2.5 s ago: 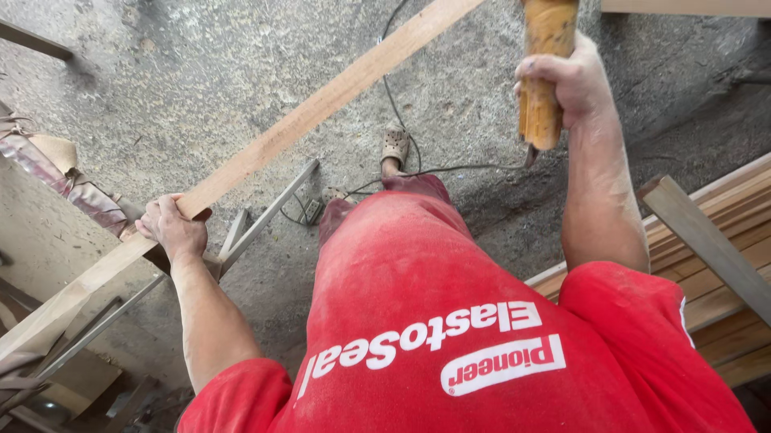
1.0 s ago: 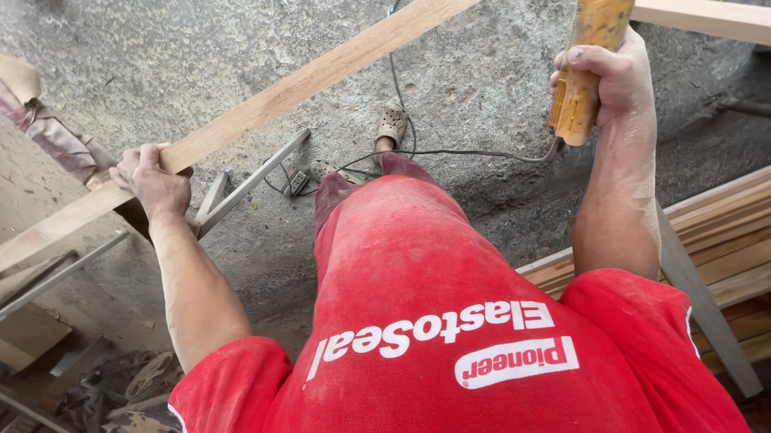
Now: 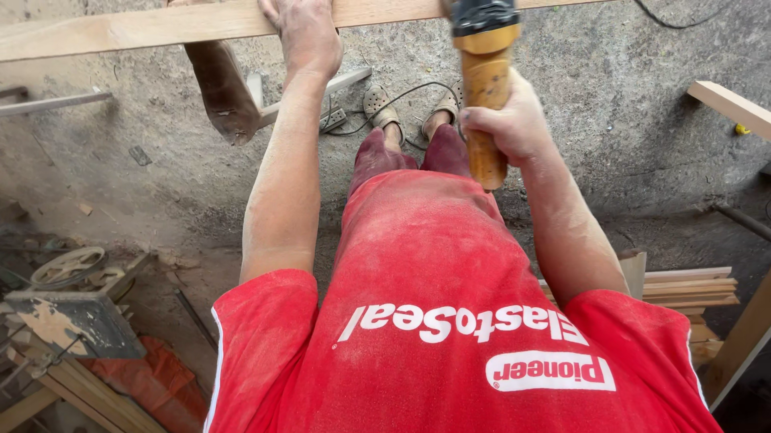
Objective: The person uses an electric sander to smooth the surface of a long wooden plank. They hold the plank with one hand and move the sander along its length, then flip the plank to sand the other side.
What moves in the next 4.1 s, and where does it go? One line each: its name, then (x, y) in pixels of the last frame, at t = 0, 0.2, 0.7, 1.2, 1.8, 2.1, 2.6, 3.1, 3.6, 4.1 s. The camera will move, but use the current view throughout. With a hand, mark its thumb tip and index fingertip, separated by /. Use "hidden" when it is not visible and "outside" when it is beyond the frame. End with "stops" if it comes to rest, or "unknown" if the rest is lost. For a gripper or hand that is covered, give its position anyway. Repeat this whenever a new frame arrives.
yellow electric sander: (485, 78) (455, 86) (563, 93) (552, 89) (734, 94) (693, 75) outside (770, 84) outside outside
long wooden plank: (256, 19) (240, 19) (230, 18) (237, 19) (275, 12) (286, 16) (306, 12) (306, 14) (300, 16) (300, 16)
right hand: (466, 112)/(475, 77) (441, 118)/(449, 85) (536, 102)/(549, 73) (529, 112)/(541, 82) (726, 90)/(727, 67) (670, 90)/(676, 64) outside (756, 100)/(753, 72) outside outside

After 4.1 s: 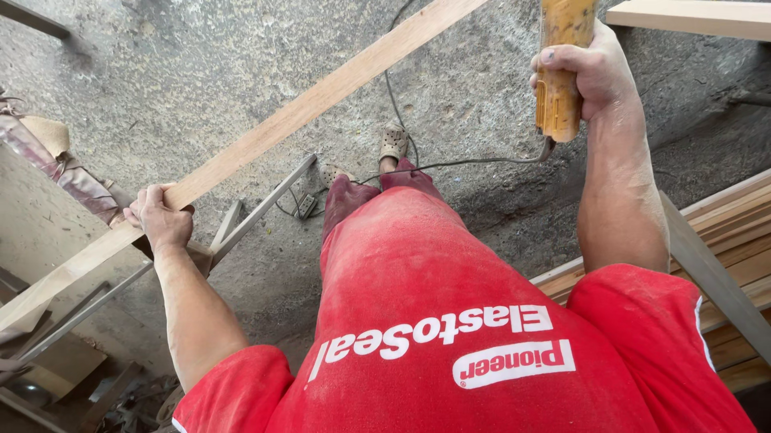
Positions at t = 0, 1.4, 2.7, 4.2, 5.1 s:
yellow electric sander: (564, 48) (394, 170) (476, 255) (543, 94) outside
long wooden plank: (193, 188) (157, 275) (93, 215) (187, 163) (213, 99)
left hand: (190, 207)/(175, 193) (346, 262)/(353, 262) (202, 125)/(196, 91) (236, 150)/(179, 132) (423, 69)/(413, 69)
right hand: (541, 58)/(540, 31) (370, 192)/(374, 157) (488, 251)/(476, 236) (553, 75)/(533, 79) outside

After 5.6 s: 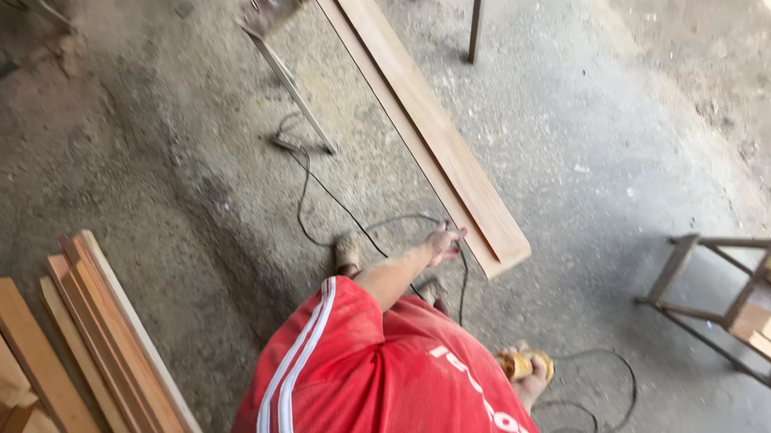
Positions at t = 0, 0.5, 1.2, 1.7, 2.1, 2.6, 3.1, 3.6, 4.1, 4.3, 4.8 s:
yellow electric sander: (524, 364) (570, 355) (514, 334) (483, 339) (481, 324) (470, 276) (451, 255) (445, 259) (382, 257) (358, 255) (303, 209)
long wooden plank: (392, 78) (381, 106) (330, 166) (318, 181) (320, 183) (297, 173) (296, 174) (280, 161) (259, 169) (255, 142) (248, 114)
left hand: (466, 230)/(448, 221) (445, 235)/(443, 233) (358, 278)/(348, 277) (339, 306)/(320, 301) (336, 306)/(302, 297) (347, 314)/(287, 296) (349, 311)/(292, 293) (309, 319)/(256, 291) (233, 325)/(195, 289) (203, 321)/(170, 280) (121, 301)/(103, 257)
right hand: (540, 353)/(521, 339) (575, 338)/(561, 332) (512, 318)/(500, 318) (481, 327)/(473, 325) (478, 311)/(467, 312) (467, 267)/(461, 269) (445, 250)/(442, 256) (438, 251)/(437, 255) (377, 251)/(375, 257) (352, 248)/(352, 252) (300, 196)/(297, 206)

